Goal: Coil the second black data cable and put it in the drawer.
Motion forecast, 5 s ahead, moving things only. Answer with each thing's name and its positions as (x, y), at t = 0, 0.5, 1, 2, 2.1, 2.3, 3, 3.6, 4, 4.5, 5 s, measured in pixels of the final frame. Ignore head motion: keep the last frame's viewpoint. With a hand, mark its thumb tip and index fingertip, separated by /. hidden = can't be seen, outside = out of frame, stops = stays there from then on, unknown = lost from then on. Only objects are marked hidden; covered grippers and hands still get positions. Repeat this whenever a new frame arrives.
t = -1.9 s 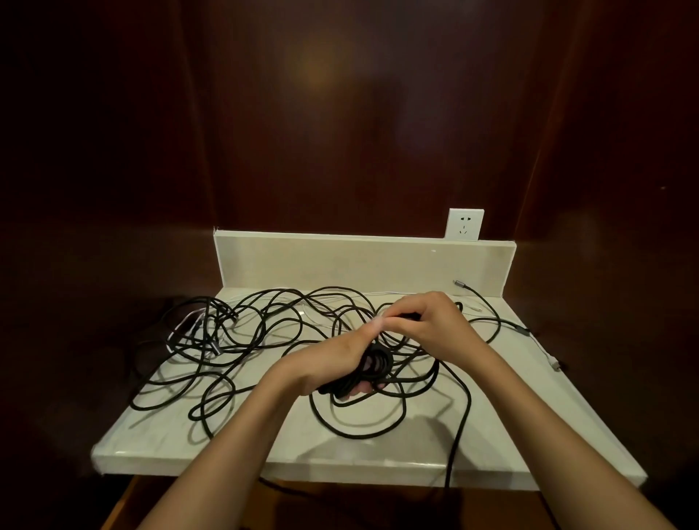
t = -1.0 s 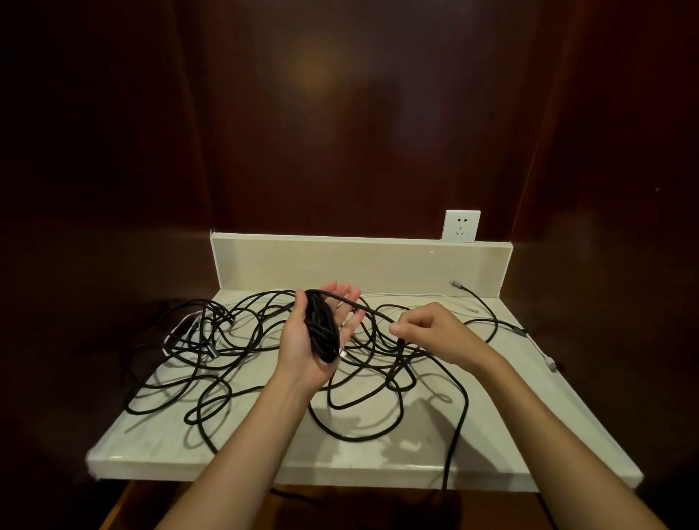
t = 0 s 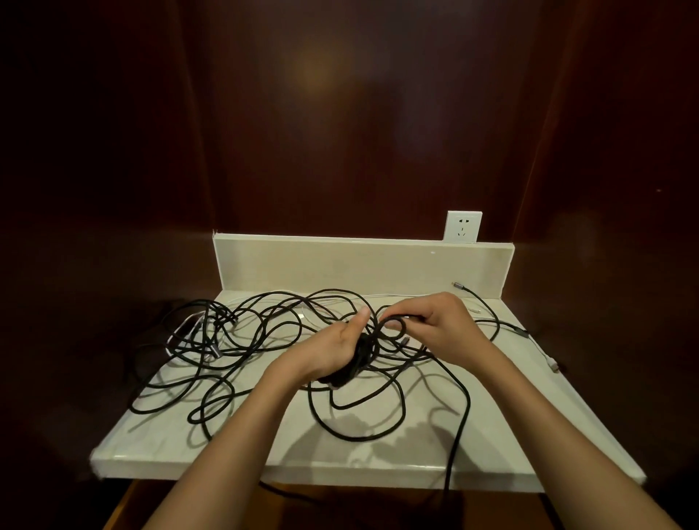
black data cable: (352, 361) (341, 375) (327, 345) (341, 356) (346, 359) (339, 356) (325, 319) (290, 284) (297, 276) (354, 356) (341, 375)
left hand: (370, 300)/(360, 361) (384, 359)/(364, 385) (346, 304)/(360, 338) (372, 325)/(368, 360) (381, 331)/(374, 366) (369, 321)/(370, 362) (308, 278)/(342, 283) (260, 254)/(293, 255) (314, 257)/(311, 287) (373, 296)/(357, 358) (388, 343)/(365, 385)
right hand: (384, 318)/(376, 312) (388, 328)/(393, 339) (403, 311)/(409, 316) (406, 308)/(379, 312) (396, 314)/(371, 319) (383, 325)/(369, 330) (379, 313)/(375, 323) (394, 336)/(385, 331) (410, 316)/(398, 317) (408, 287)/(396, 289) (402, 297)/(393, 294)

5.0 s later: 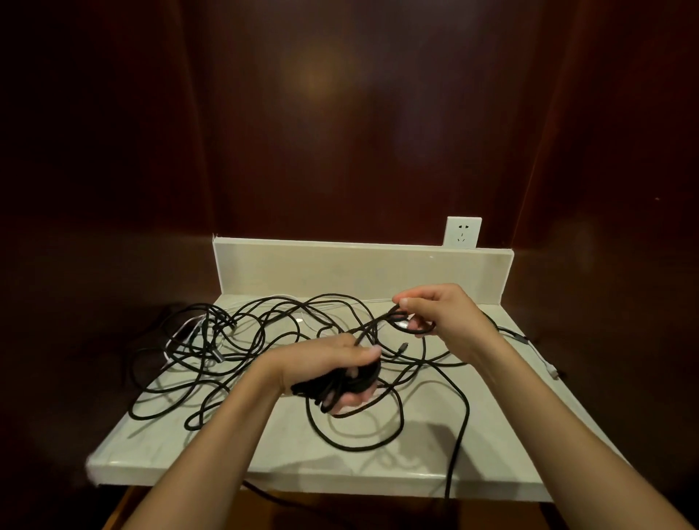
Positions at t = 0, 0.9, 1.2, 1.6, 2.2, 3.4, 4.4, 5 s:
black data cable: (341, 381) (331, 380) (318, 374) (277, 332) (282, 227) (319, 263) (316, 241) (321, 240)
left hand: (388, 350)/(365, 392) (371, 338)/(359, 383) (361, 324)/(350, 376) (302, 282)/(310, 333) (285, 161)/(315, 215) (364, 210)/(353, 269) (325, 185)/(341, 225) (302, 194)/(332, 201)
right hand: (402, 303)/(393, 301) (343, 304)/(349, 302) (356, 307)/(350, 296) (387, 283)/(385, 269) (436, 194)/(428, 210) (389, 201)/(387, 199) (401, 230)/(391, 235) (381, 237)/(379, 265)

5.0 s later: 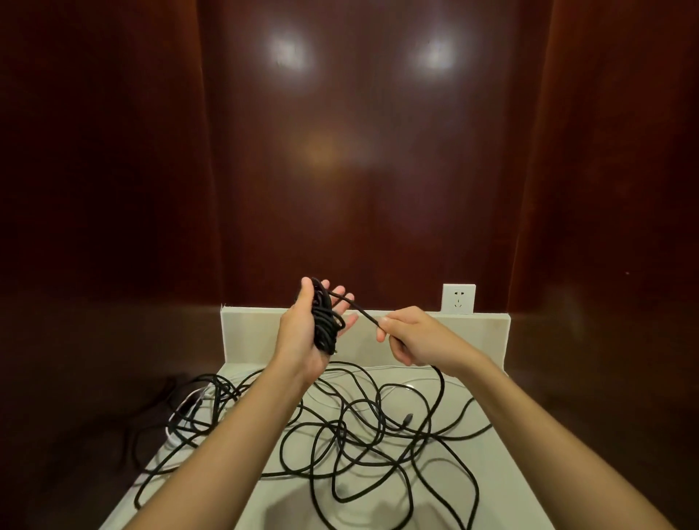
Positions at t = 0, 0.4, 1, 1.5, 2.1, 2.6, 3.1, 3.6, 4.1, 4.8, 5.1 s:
black data cable: (324, 319) (287, 299) (357, 372) (349, 368) (304, 319) (311, 324) (325, 345) (352, 388) (334, 354) (300, 323) (333, 361)
left hand: (308, 278)/(334, 283) (263, 256)/(282, 273) (368, 304)/(380, 385) (387, 330)/(383, 371) (278, 286)/(312, 283) (304, 276)/(316, 306) (327, 294)/(335, 331) (384, 337)/(379, 399) (335, 313)/(355, 330) (279, 286)/(298, 299) (339, 304)/(331, 355)
right hand: (380, 315)/(379, 342) (386, 357)/(383, 361) (387, 301)/(379, 315) (389, 310)/(394, 323) (395, 323)/(396, 340) (386, 346)/(377, 347) (372, 340)/(367, 342) (371, 330)/(377, 336) (386, 321)/(391, 336) (390, 339)/(386, 341) (366, 360)/(358, 367)

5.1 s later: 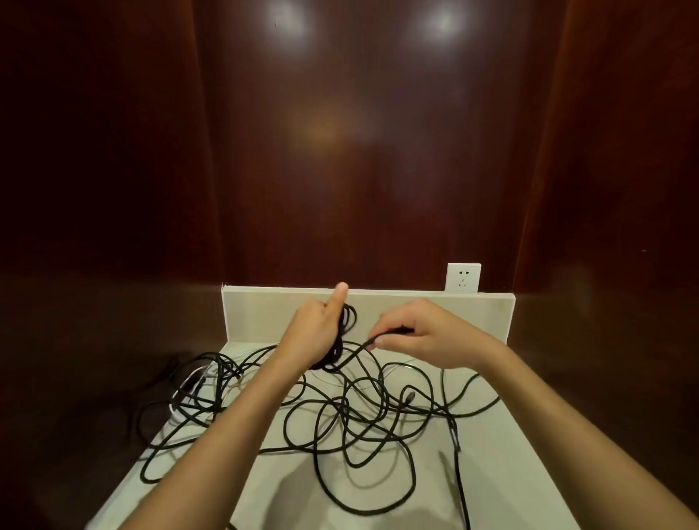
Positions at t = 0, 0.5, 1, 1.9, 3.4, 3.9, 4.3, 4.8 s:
black data cable: (339, 338) (361, 370) (338, 343) (356, 375) (367, 370) (349, 341) (329, 337) (366, 387)
left hand: (344, 281)/(335, 332) (387, 312)/(385, 385) (346, 296)/(363, 324) (357, 306)/(386, 376) (351, 339)/(366, 359) (332, 314)/(330, 336) (316, 308)/(304, 330) (364, 348)/(356, 370)
right hand: (373, 337)/(364, 344) (371, 314)/(383, 322) (389, 302)/(388, 311) (356, 322)/(358, 352) (391, 311)/(369, 346) (353, 355)/(359, 383) (332, 406)/(318, 404) (373, 344)/(373, 341)

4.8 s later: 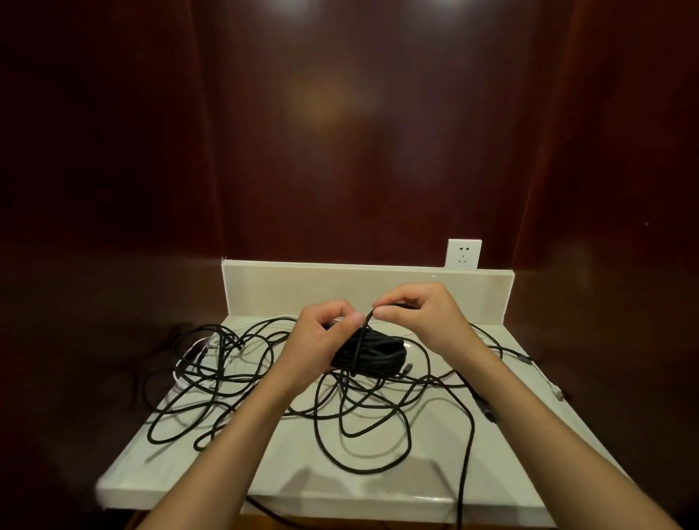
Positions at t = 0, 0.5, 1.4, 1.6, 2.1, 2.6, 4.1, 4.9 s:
black data cable: (366, 352) (350, 315) (355, 319) (344, 318) (360, 357) (368, 350) (360, 357) (362, 373)
left hand: (363, 314)/(356, 335) (335, 297)/(343, 317) (341, 296)/(326, 323) (332, 294)/(314, 320) (356, 310)/(331, 336) (357, 319)/(353, 333) (345, 332)/(365, 327) (356, 358)/(363, 372)
right hand: (373, 311)/(373, 308) (359, 337)/(347, 342) (357, 325)/(345, 360) (350, 372)/(354, 381) (365, 327)/(377, 330) (373, 329)/(363, 345) (364, 344)/(363, 367) (388, 384)/(394, 379)

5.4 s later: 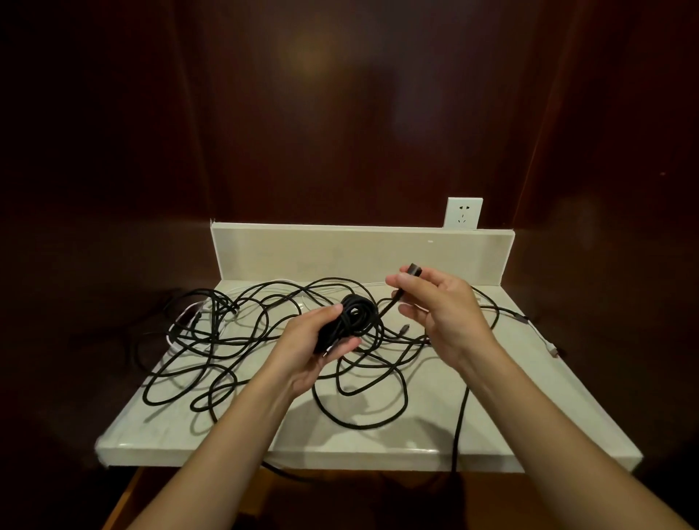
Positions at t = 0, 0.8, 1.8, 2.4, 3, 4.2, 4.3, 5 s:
black data cable: (347, 322) (343, 323) (350, 330) (348, 328) (345, 319) (295, 390) (274, 410) outside
left hand: (342, 311)/(350, 315) (339, 318)/(350, 308) (344, 321)/(350, 315) (341, 317)/(354, 311) (341, 319)/(339, 301) (284, 374)/(303, 365) (265, 392)/(285, 380) (238, 515)/outside
right hand: (393, 277)/(395, 269) (361, 316)/(358, 321) (370, 315)/(376, 324) (362, 320)/(374, 328) (356, 313)/(359, 324) (311, 361)/(303, 360) (297, 378)/(284, 379) (265, 514)/outside

